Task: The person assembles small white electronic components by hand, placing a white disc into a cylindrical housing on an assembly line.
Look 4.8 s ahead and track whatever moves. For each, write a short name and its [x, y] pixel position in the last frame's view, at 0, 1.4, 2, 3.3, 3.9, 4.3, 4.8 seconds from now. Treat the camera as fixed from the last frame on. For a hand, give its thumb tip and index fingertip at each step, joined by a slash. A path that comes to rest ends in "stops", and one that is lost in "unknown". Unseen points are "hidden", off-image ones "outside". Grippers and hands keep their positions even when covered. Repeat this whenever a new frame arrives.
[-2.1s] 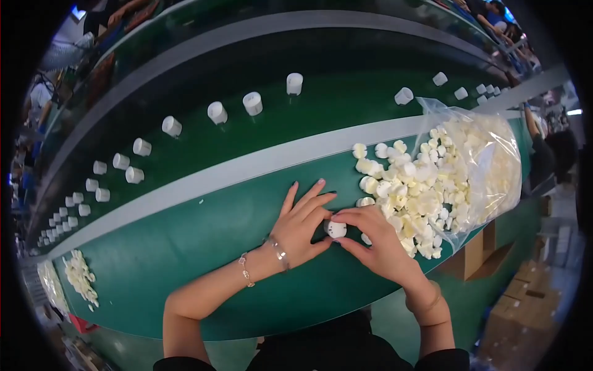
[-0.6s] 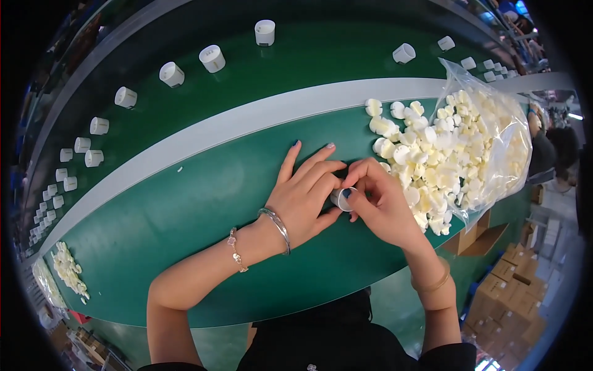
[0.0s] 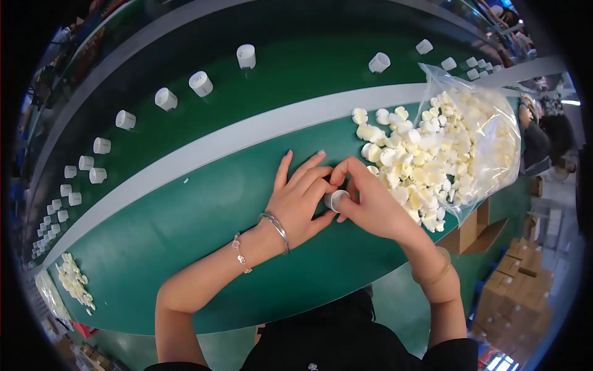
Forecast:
white cylindrical housing: [337, 200] [151, 110] stops
white cylindrical housing: [379, 63] [379, 63] [379, 63] [379, 63] [379, 63] [348, 137] [312, 198]
small white disc: hidden [275, 236] [316, 195] [327, 207] [349, 188] [358, 188] [320, 200]
left hand: [326, 212]/[330, 193] [326, 261]/[344, 222] [288, 174]/[306, 183] [303, 190]/[308, 196] [296, 141]/[291, 126] [326, 155]/[324, 134] [320, 220]/[322, 194]
right hand: [334, 199]/[333, 182] [268, 222]/[247, 203] [312, 199]/[305, 185] [302, 213]/[304, 184] [325, 197]/[335, 171] [339, 204]/[345, 171] [337, 220]/[328, 196]

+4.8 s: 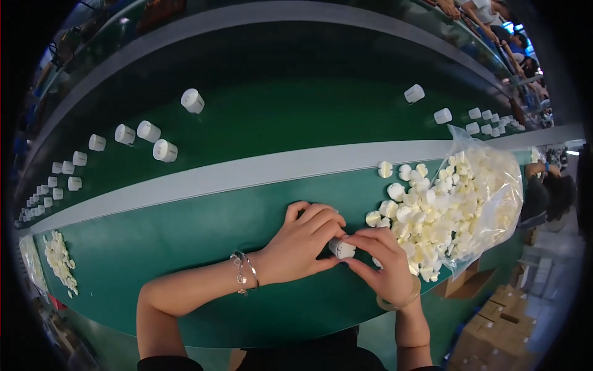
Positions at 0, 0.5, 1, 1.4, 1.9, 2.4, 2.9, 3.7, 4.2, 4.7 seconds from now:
white cylindrical housing: [339, 248] [340, 243] [344, 247] [317, 164] [248, 135] stops
small white disc: [345, 249] [346, 247] [346, 249] [314, 162] [247, 126] [247, 126] hidden hidden hidden hidden
small white disc: hidden hidden hidden [375, 215] [369, 236] [341, 248] [304, 202] [305, 206] [304, 206] [311, 208]
left hand: [332, 260]/[339, 237] [335, 259]/[340, 239] [333, 259]/[337, 240] [302, 177]/[302, 151] [342, 252]/[351, 228] [334, 247]/[341, 241] [299, 184]/[324, 199] [307, 184]/[327, 199] [306, 181]/[328, 202] [311, 185]/[330, 205]
right hand: [350, 264]/[346, 241] [345, 255]/[346, 242] [342, 250]/[349, 239] [388, 231]/[382, 215] [372, 244]/[374, 233] [340, 262]/[342, 235] [308, 218]/[315, 198] [307, 219]/[315, 199] [304, 220]/[313, 199] [310, 223]/[317, 201]

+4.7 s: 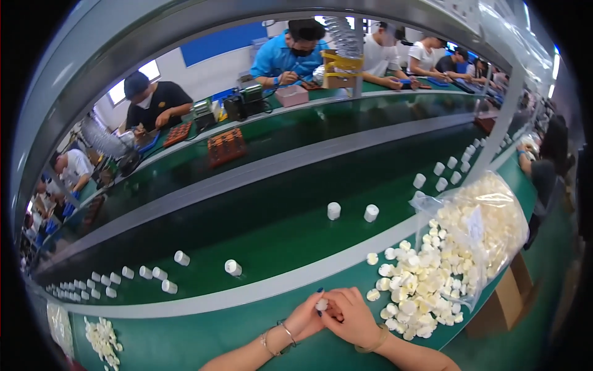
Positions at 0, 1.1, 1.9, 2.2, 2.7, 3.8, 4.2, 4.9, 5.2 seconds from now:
white cylindrical housing: [418, 198] [418, 198] [418, 198] [418, 198] [418, 198] [418, 198] [418, 198] [418, 198] [375, 230]
small white disc: [322, 304] [320, 305] [319, 305] [319, 305] [319, 306] [332, 298] [327, 298] [363, 339] [376, 338]
left hand: [318, 288]/[338, 299] [317, 289]/[338, 301] [317, 289]/[338, 300] [318, 289]/[338, 301] [318, 290]/[339, 299] [331, 293]/[344, 300] [322, 296]/[339, 296] [364, 247]/[361, 228] [367, 246]/[365, 232]

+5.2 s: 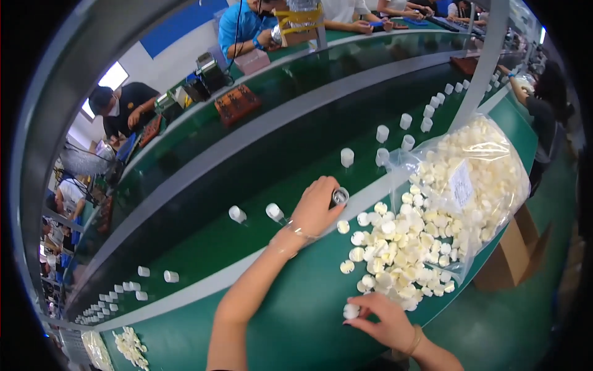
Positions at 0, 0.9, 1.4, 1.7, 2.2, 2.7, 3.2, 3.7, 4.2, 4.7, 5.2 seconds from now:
white cylindrical housing: [340, 196] [336, 298] [336, 298] [334, 298] [335, 300] [321, 302] stops
small white disc: [351, 312] [336, 298] [338, 299] [338, 298] [338, 300] [320, 301] [318, 301] stops
left hand: [342, 208]/[337, 194] [330, 307]/[331, 289] [332, 308]/[330, 293] unknown
right hand: [348, 324]/[349, 303] [336, 311]/[330, 291] [336, 299]/[335, 292] [336, 299]/[336, 291] [337, 304]/[336, 293] [327, 310]/[328, 295] [322, 310]/[322, 296] stops

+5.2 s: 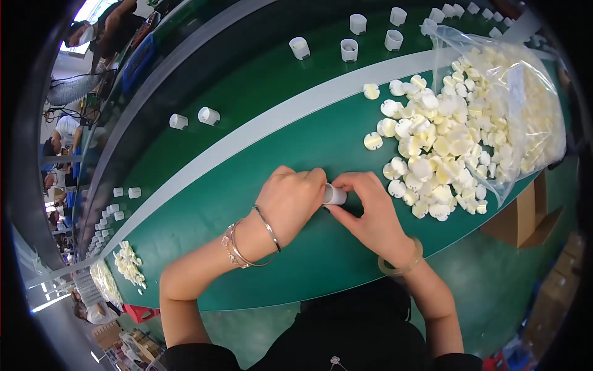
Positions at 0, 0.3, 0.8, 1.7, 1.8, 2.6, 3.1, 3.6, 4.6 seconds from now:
white cylindrical housing: [335, 195] [332, 194] [332, 197] [216, 93] [217, 95] [206, 103] stops
white cylindrical housing: [349, 50] [349, 50] [349, 50] [349, 50] [349, 50] [323, 191] [324, 190] [316, 188] [312, 188]
small white disc: [372, 141] [372, 141] [372, 141] [370, 143] [370, 144] [360, 170] [349, 191] [317, 187] [313, 188]
left hand: [318, 192]/[319, 185] [302, 204]/[319, 191] [313, 214]/[330, 195] [233, 97]/[228, 94] [237, 94]/[230, 86] [322, 202]/[323, 180] [324, 204]/[325, 179] [326, 206]/[324, 179] [323, 205]/[321, 183]
right hand: [334, 207]/[337, 184] [334, 208]/[339, 185] [340, 210]/[344, 187] [383, 149]/[373, 137] [376, 151]/[370, 141] [364, 183]/[359, 165] [358, 203]/[348, 176] [332, 202]/[323, 180] [326, 189]/[330, 180]

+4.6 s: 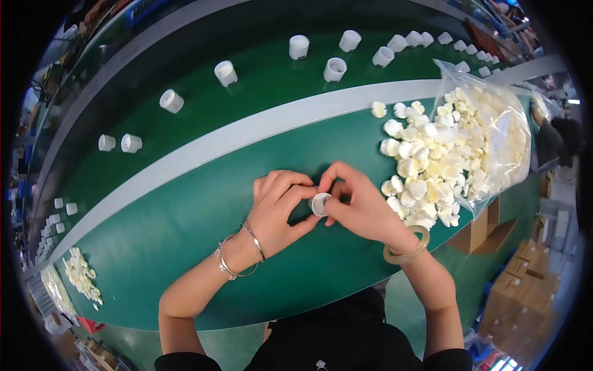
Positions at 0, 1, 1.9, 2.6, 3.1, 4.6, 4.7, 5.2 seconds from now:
white cylindrical housing: [321, 204] [181, 118] stops
white cylindrical housing: [335, 70] [321, 73] [324, 197] [326, 196] [281, 109] [230, 95] stops
white cylindrical housing: [383, 57] [383, 57] [383, 57] [383, 57] [383, 57] [320, 212] stops
small white disc: [322, 204] [230, 85] [230, 85] [230, 85] hidden hidden hidden hidden
small white disc: hidden [355, 175] [328, 197] [327, 196] [282, 108] [229, 92] stops
small white disc: hidden [332, 101] [332, 101] [332, 101] [332, 101] [335, 220] [323, 215] [325, 212]
left hand: [313, 217]/[317, 196] [316, 86]/[311, 68] [320, 213]/[319, 192] [323, 208]/[318, 192] [276, 130]/[275, 104] [314, 228]/[317, 204] stops
right hand: [322, 202]/[327, 192] [362, 196]/[362, 185] [332, 213]/[330, 190] [325, 193]/[332, 186] [344, 145]/[332, 119] [343, 235]/[335, 208] [334, 233]/[323, 208] [329, 222]/[326, 208]

